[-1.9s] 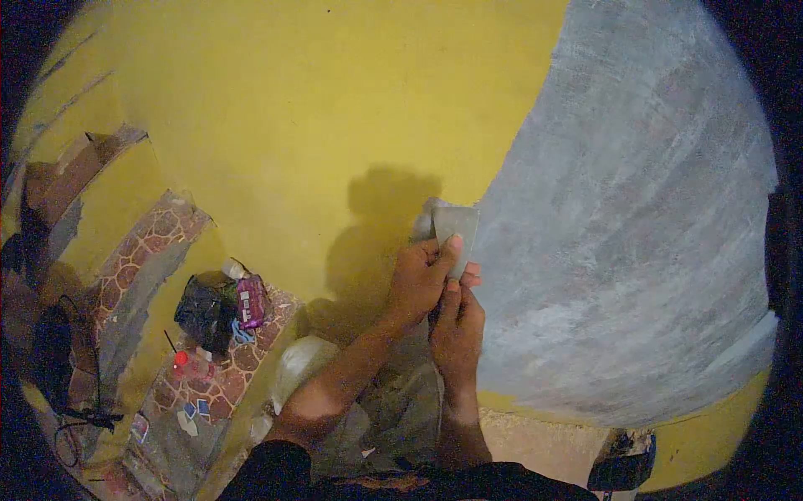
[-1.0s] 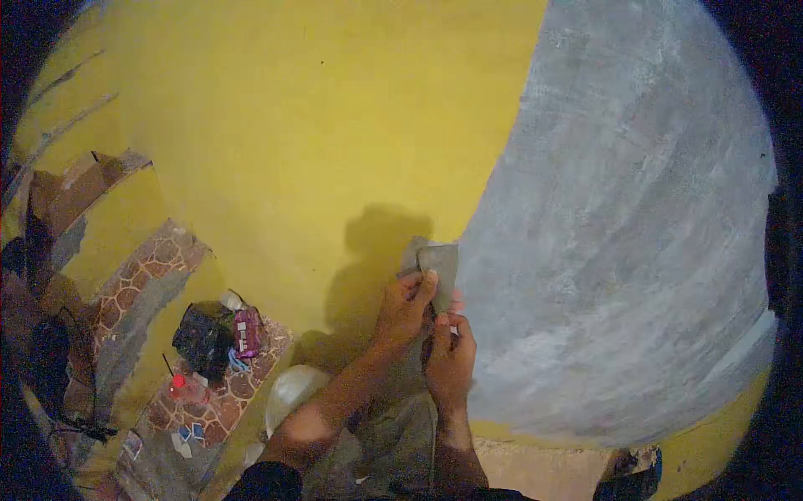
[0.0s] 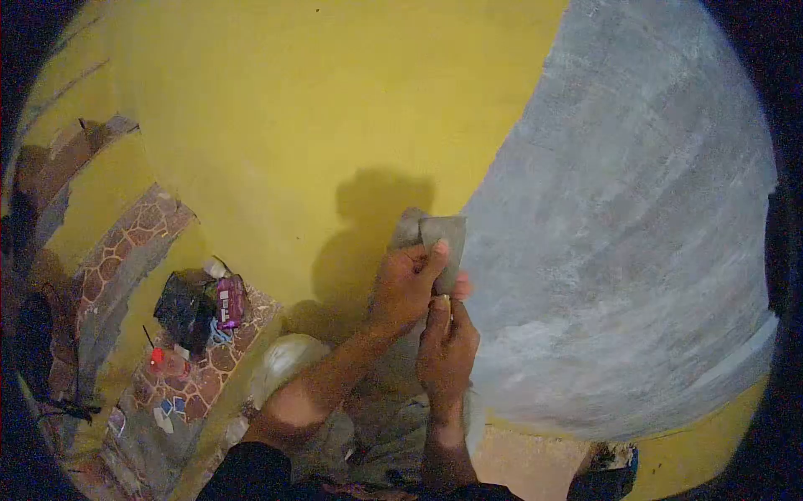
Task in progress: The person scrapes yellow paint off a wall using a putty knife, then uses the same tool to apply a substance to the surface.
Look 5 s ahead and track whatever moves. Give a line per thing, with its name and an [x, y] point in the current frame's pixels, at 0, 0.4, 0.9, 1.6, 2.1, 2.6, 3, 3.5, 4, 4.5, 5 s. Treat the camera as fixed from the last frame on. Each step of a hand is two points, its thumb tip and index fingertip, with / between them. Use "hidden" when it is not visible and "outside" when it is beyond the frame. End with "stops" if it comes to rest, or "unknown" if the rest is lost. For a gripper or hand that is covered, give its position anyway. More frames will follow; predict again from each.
metal putty knife with wooden handle: [443, 271] [434, 241] [462, 281] [444, 278] [444, 274] [441, 256] [434, 278] [423, 272] [428, 269] [439, 277] [441, 268]
left hand: [444, 243]/[451, 270] [423, 208]/[443, 241] [455, 269]/[447, 277] [446, 250]/[449, 267] [446, 240]/[450, 273] [430, 215]/[449, 247] [416, 242]/[428, 260] [434, 242]/[432, 261] [432, 229]/[438, 254] [435, 250]/[445, 269] [445, 242]/[446, 265]
right hand: [443, 299]/[437, 299] [436, 269]/[430, 273] [461, 318]/[469, 308] [442, 307]/[430, 312] [444, 299]/[434, 307] [441, 284]/[434, 287] [432, 307]/[422, 310] [413, 296]/[404, 298] [422, 298]/[419, 298] [431, 300]/[420, 301] [437, 287]/[430, 289]

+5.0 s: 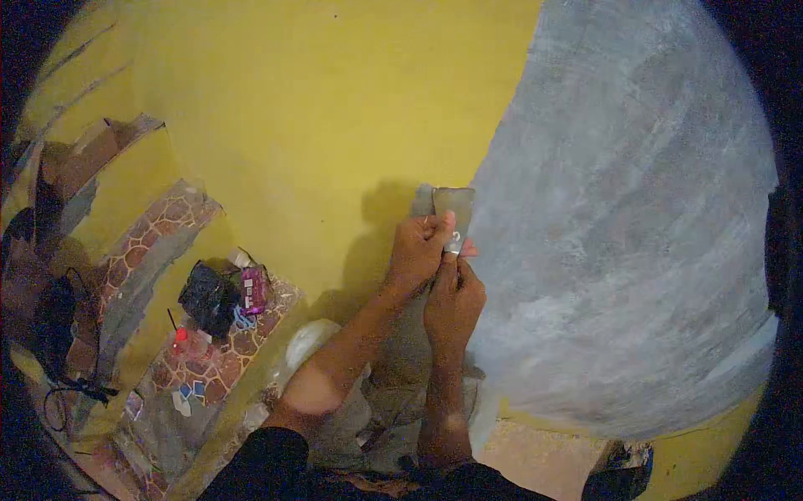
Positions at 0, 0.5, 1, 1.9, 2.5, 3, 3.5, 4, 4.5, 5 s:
metal putty knife with wooden handle: [453, 238] [449, 240] [431, 240] [438, 225] [427, 238] [439, 187] [427, 239] [423, 232] [424, 225] [423, 232]
left hand: [455, 213]/[458, 236] [403, 200]/[419, 227] [434, 216]/[438, 245] [428, 199]/[430, 222] [428, 210]/[436, 239] [444, 157]/[443, 198] [430, 219]/[437, 237] [427, 204]/[426, 226] [418, 208]/[424, 230] [425, 209]/[421, 234]
right hand: [449, 254]/[443, 259] [448, 260]/[443, 266] [423, 259]/[421, 255] [434, 244]/[419, 251] [419, 254]/[414, 250] [423, 221]/[416, 214] [419, 262]/[415, 255] [405, 253]/[398, 247] [412, 245]/[399, 245] [414, 244]/[396, 255]

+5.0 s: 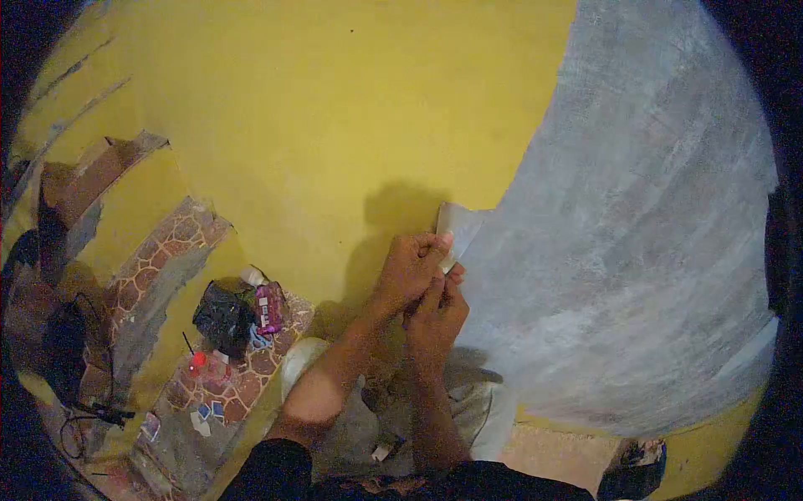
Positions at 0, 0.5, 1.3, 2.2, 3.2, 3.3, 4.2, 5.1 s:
metal putty knife with wooden handle: [449, 257] [463, 259] [455, 258] [453, 257] [467, 254] [468, 245] [471, 255] [474, 258]
left hand: [452, 235]/[447, 258] [460, 236]/[469, 257] [453, 240]/[453, 271] [438, 229]/[452, 254] [470, 234]/[473, 260] [467, 227]/[480, 257] [473, 232]/[472, 263] [476, 234]/[480, 264]
right hand: [441, 269]/[422, 279] [458, 283]/[441, 294] [445, 280]/[443, 276] [447, 279]/[434, 286] [469, 268]/[451, 286] [471, 268]/[453, 288] [470, 266]/[449, 289] [474, 273]/[453, 298]

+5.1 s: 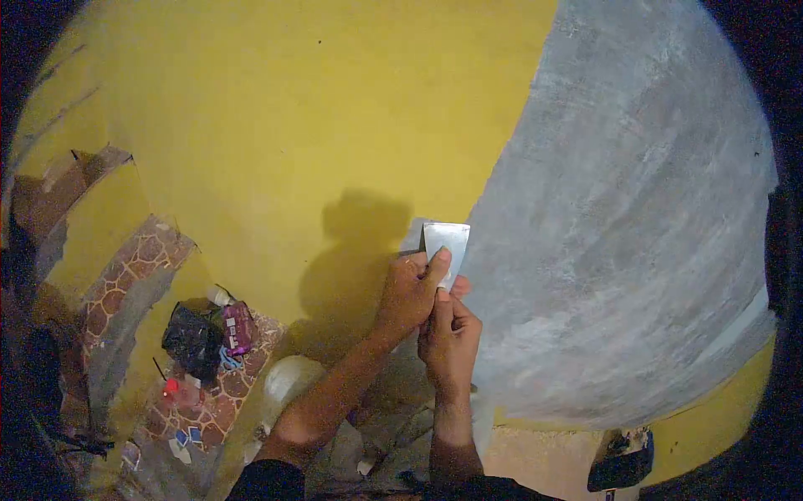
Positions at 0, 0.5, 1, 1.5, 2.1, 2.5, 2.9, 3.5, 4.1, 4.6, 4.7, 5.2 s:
metal putty knife with wooden handle: [444, 273] [456, 239] [442, 276] [437, 273] [444, 249] [424, 272] [425, 268] [434, 268] [437, 244] [442, 290] [450, 288] [439, 276]
left hand: [445, 249]/[450, 278] [430, 215]/[460, 244] [444, 262]/[430, 284] [440, 253]/[447, 273] [441, 221]/[457, 240] [419, 252]/[430, 281] [427, 242]/[426, 278] [426, 230]/[441, 257] [429, 217]/[427, 251] [424, 252]/[434, 275] [430, 254]/[442, 274] [441, 259]/[439, 280]
right hand: [444, 289]/[425, 314] [455, 258]/[438, 278] [437, 304]/[442, 300] [434, 295]/[417, 306] [442, 271]/[427, 285] [417, 298]/[402, 302] [418, 289]/[402, 290] [430, 288]/[412, 297] [436, 265]/[415, 275] [445, 314]/[430, 315] [449, 311]/[443, 308] [434, 299]/[420, 305]

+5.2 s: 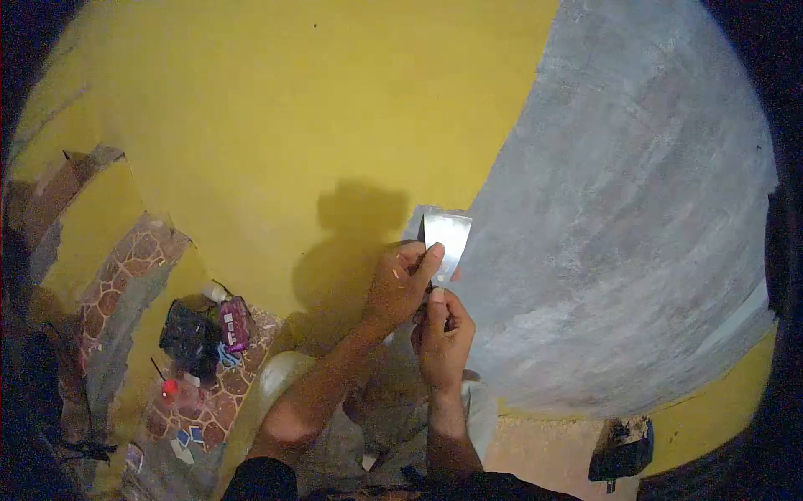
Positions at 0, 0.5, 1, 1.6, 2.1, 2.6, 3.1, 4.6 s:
metal putty knife with wooden handle: [442, 267] [446, 244] [436, 270] [437, 262] [447, 263] [436, 275] [446, 259] [457, 266]
left hand: [444, 249]/[441, 270] [450, 216]/[454, 248] [444, 247]/[443, 273] [444, 230]/[448, 265] [393, 232]/[421, 261] [432, 260]/[423, 279] [441, 242]/[436, 263] [461, 245]/[466, 272]
right hand: [438, 291]/[422, 297] [444, 262]/[425, 272] [435, 293]/[418, 304] [436, 279]/[421, 297] [452, 288]/[433, 294] [427, 304]/[432, 298] [448, 282]/[431, 281] [458, 293]/[441, 299]

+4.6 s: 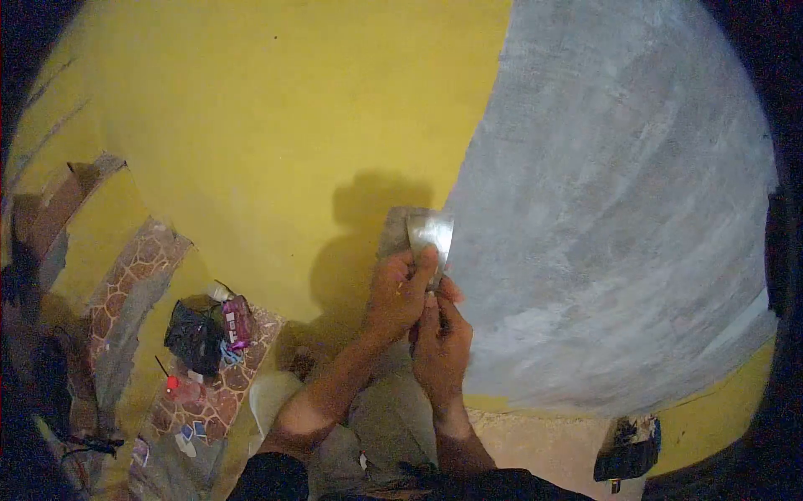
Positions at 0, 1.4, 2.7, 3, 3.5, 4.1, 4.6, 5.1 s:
metal putty knife with wooden handle: [432, 269] [441, 260] [431, 212] [419, 259] [400, 262] [424, 208] [401, 267] [409, 269]
left hand: [434, 248]/[443, 274] [429, 224]/[456, 252] [433, 197]/[425, 226] [413, 232]/[414, 258] [398, 244]/[402, 272] [408, 167]/[424, 209] [360, 248]/[378, 253] [373, 262]/[369, 267]
right hand: [432, 297]/[418, 302] [444, 279]/[440, 282] [425, 238]/[404, 248] [415, 279]/[398, 280] [388, 286]/[383, 284] [418, 230]/[397, 229] [393, 287]/[382, 305] [402, 292]/[389, 302]

